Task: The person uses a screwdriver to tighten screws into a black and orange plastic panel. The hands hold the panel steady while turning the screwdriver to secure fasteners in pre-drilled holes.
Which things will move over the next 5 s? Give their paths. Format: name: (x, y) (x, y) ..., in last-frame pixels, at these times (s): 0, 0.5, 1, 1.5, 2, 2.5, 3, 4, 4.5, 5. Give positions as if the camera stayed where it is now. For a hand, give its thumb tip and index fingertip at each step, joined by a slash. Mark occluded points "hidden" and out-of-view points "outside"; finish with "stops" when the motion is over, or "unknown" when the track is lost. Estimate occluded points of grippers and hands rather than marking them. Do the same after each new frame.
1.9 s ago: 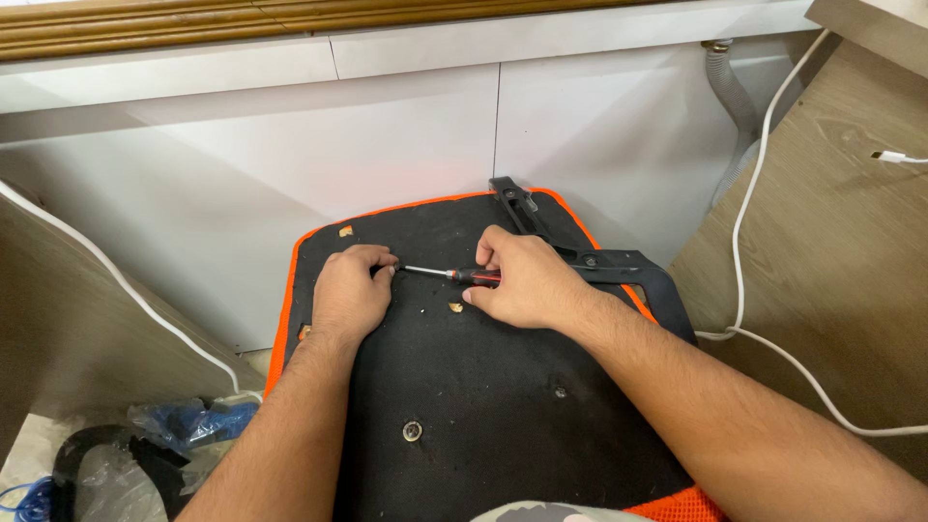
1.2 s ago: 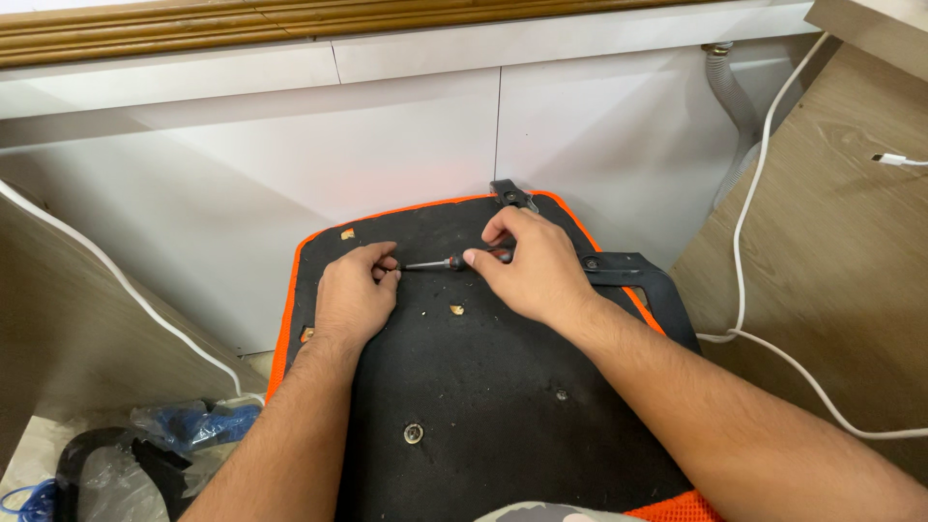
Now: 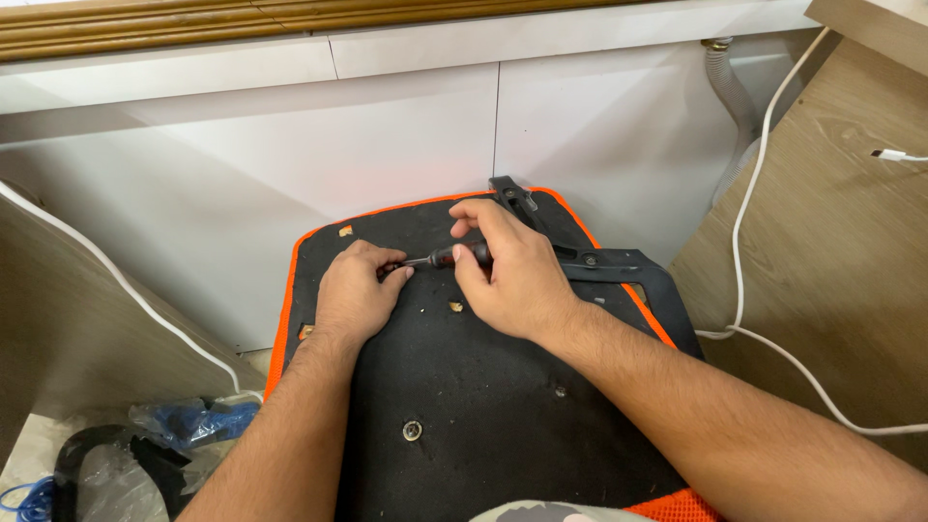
red and black screwdriver: (444, 257) (440, 255) (447, 257) (468, 250) (464, 252) (459, 255) (464, 241) stops
left hand: (408, 271)/(401, 259) (401, 271)/(392, 253) (395, 269)/(392, 252) (392, 270)/(397, 265) (392, 270)/(391, 265) (392, 268)/(389, 268) (396, 262)/(390, 277) (392, 257)/(384, 264) (392, 272)/(393, 264) (390, 261)/(390, 260)
right hand: (461, 253)/(458, 214) (453, 266)/(452, 217) (468, 243)/(469, 227) (497, 223)/(501, 224) (492, 227)/(494, 227) (487, 231)/(489, 229) (495, 216)/(507, 195) (491, 223)/(499, 206) (496, 219)/(497, 220) (493, 231)/(494, 218)

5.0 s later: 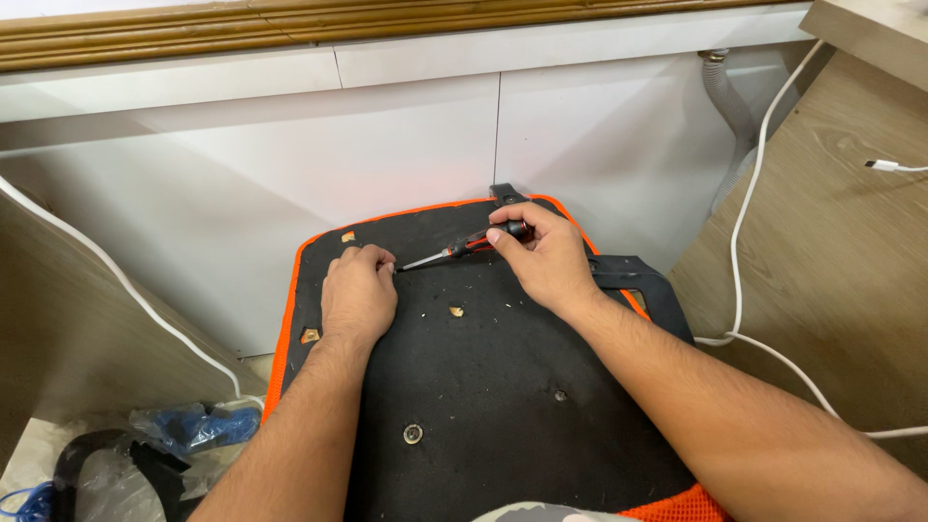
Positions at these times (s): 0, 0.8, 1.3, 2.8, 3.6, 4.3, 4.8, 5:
red and black screwdriver: (463, 246) (461, 247) (460, 247) (460, 248) (458, 272) (455, 262) stops
small dark screw: hidden hidden hidden hidden (389, 267) (383, 255) (379, 247) (379, 242)
left hand: (390, 266)/(390, 265) (392, 266)/(389, 267) (394, 272)/(389, 268) (393, 252)/(384, 265) (382, 274)/(381, 267) (368, 247)/(375, 255) (367, 240)/(369, 245) (364, 238)/(367, 241)
right hand: (492, 236)/(493, 222) (492, 234)/(492, 222) (491, 234)/(491, 222) (490, 233)/(495, 227) (473, 288)/(479, 272) (475, 270)/(477, 256) stops

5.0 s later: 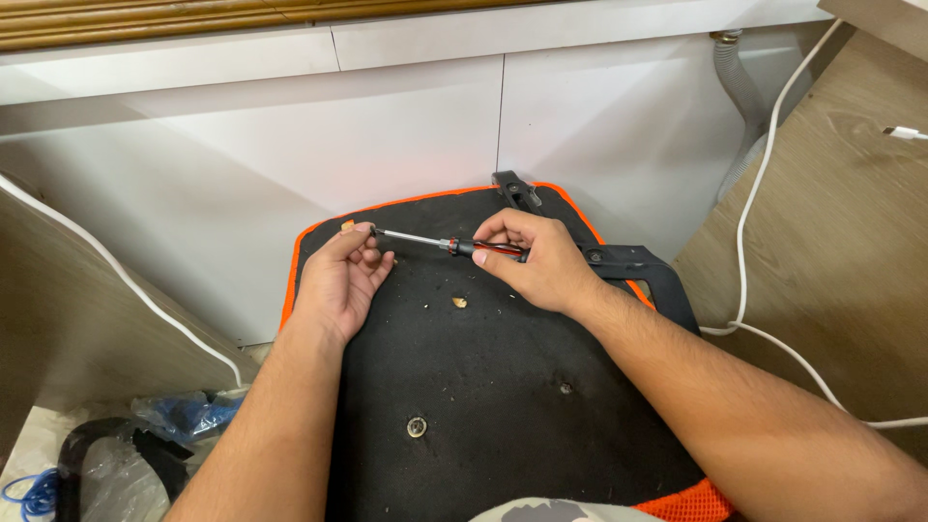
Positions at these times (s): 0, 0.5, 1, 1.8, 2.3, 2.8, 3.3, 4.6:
red and black screwdriver: (458, 246) (454, 253) (443, 263) stops
left hand: (362, 227)/(365, 230) (358, 219)/(364, 233) (351, 214)/(372, 225) (344, 222)/(380, 222) (346, 224)/(379, 222) (350, 221)/(382, 223) stops
right hand: (478, 259)/(479, 245) (480, 248)/(476, 263) (454, 281)/(469, 270) (451, 269)/(463, 276) (447, 278)/(466, 274) (450, 272)/(467, 272) (449, 271)/(465, 276) (451, 278)/(470, 270)

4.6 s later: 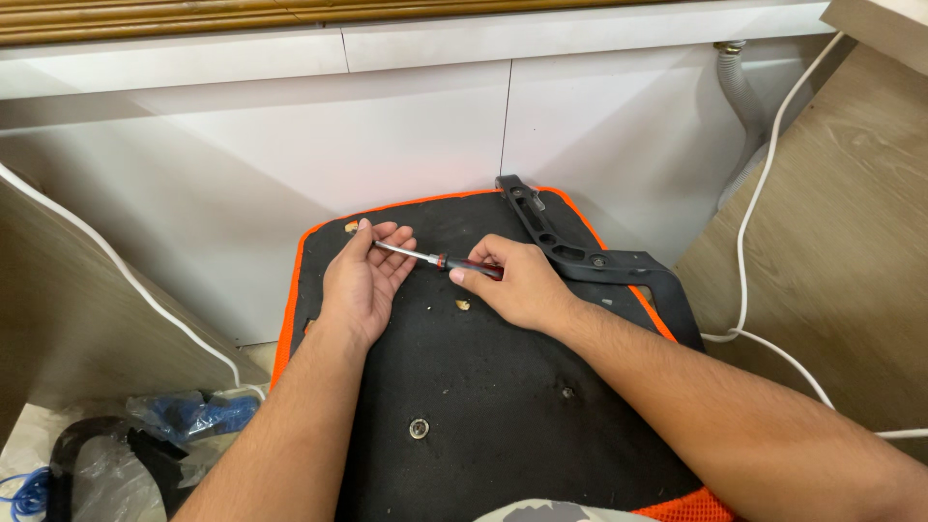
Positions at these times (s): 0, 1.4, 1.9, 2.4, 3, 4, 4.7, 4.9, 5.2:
small dark screw: hidden hidden hidden (372, 242) (369, 239) (376, 230) (376, 226) (367, 218) (368, 223)

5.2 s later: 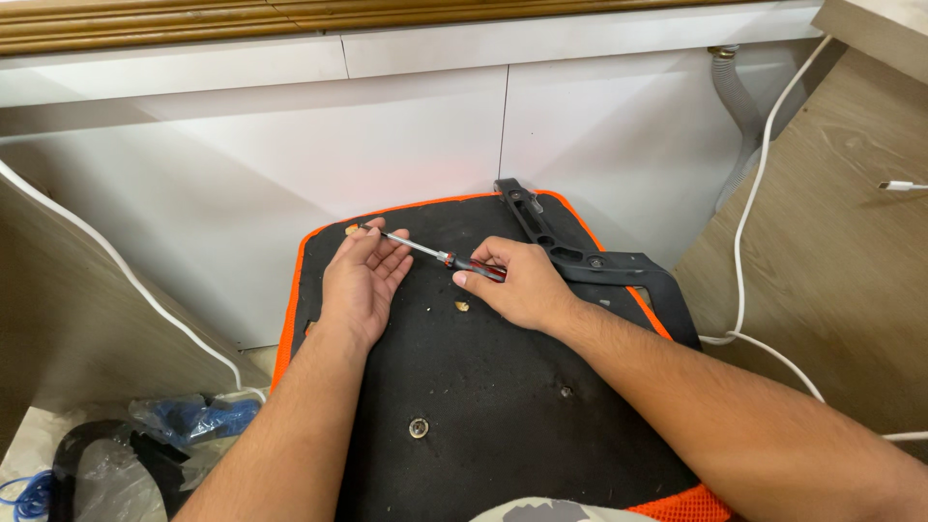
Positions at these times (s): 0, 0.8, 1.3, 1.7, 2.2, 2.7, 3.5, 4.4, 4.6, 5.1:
red and black screwdriver: (451, 260) (459, 256) (460, 258) (461, 258) (466, 255) (467, 254) (482, 215) (458, 239) stops
small dark screw: (370, 228) (379, 230) (385, 240) (386, 239) (395, 236) (399, 239) (390, 263) (398, 261) (397, 260) hidden
left hand: (370, 231)/(382, 223) (381, 234)/(382, 233) (377, 231)/(380, 240) (378, 231)/(377, 235) (413, 252)/(404, 249) (403, 250)/(395, 250) (384, 260)/(371, 250) (395, 266)/(400, 251) stops
right hand: (458, 280)/(475, 273) (467, 275)/(484, 267) (469, 276)/(482, 264) (471, 268)/(483, 265) (477, 265)/(488, 264) (474, 266)/(486, 260) (497, 231)/(510, 213) (471, 237)/(479, 217) (471, 236)/(480, 216) (466, 243)/(472, 218)

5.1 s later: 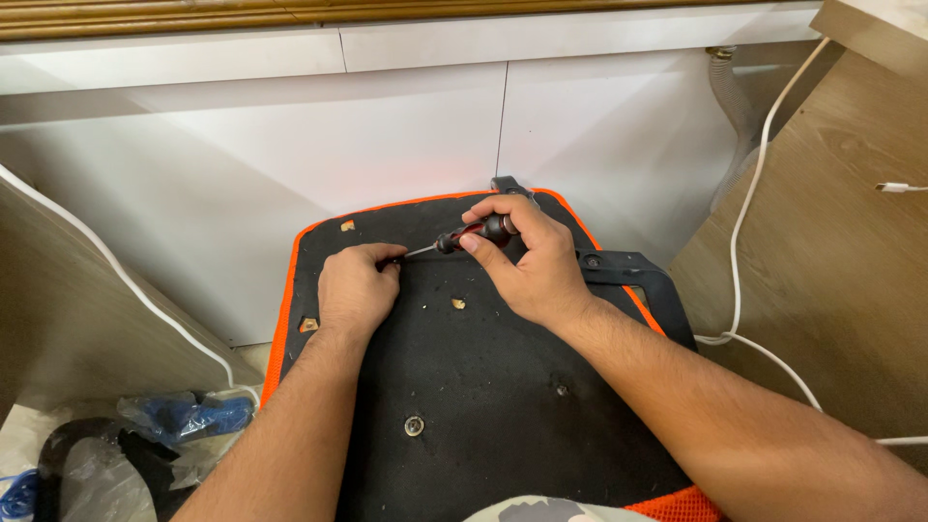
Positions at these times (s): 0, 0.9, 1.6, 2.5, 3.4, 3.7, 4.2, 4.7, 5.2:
red and black screwdriver: (455, 241) (453, 239) (454, 239) (456, 233) (477, 215) (484, 207) (498, 207) (491, 199) (485, 213)
black and orange chair seat panel: (473, 365) (473, 365) (473, 365) (473, 364) (481, 352) (485, 347) (491, 343) (482, 340) (480, 346)
left hand: (393, 264)/(404, 252) (393, 266)/(401, 251) (395, 268)/(402, 255) (402, 270)/(401, 254) (408, 249)/(407, 231) (412, 239)/(410, 218) (420, 238)/(420, 215) (407, 233)/(407, 209) (410, 249)/(406, 223)
right hand: (466, 243)/(472, 218) (467, 235)/(471, 197) (473, 232)/(474, 203) (478, 224)/(478, 203) (509, 204)/(513, 186) (520, 193)/(526, 176) (542, 194)/(545, 182) (533, 187)/(537, 176) (524, 199)/(528, 189)

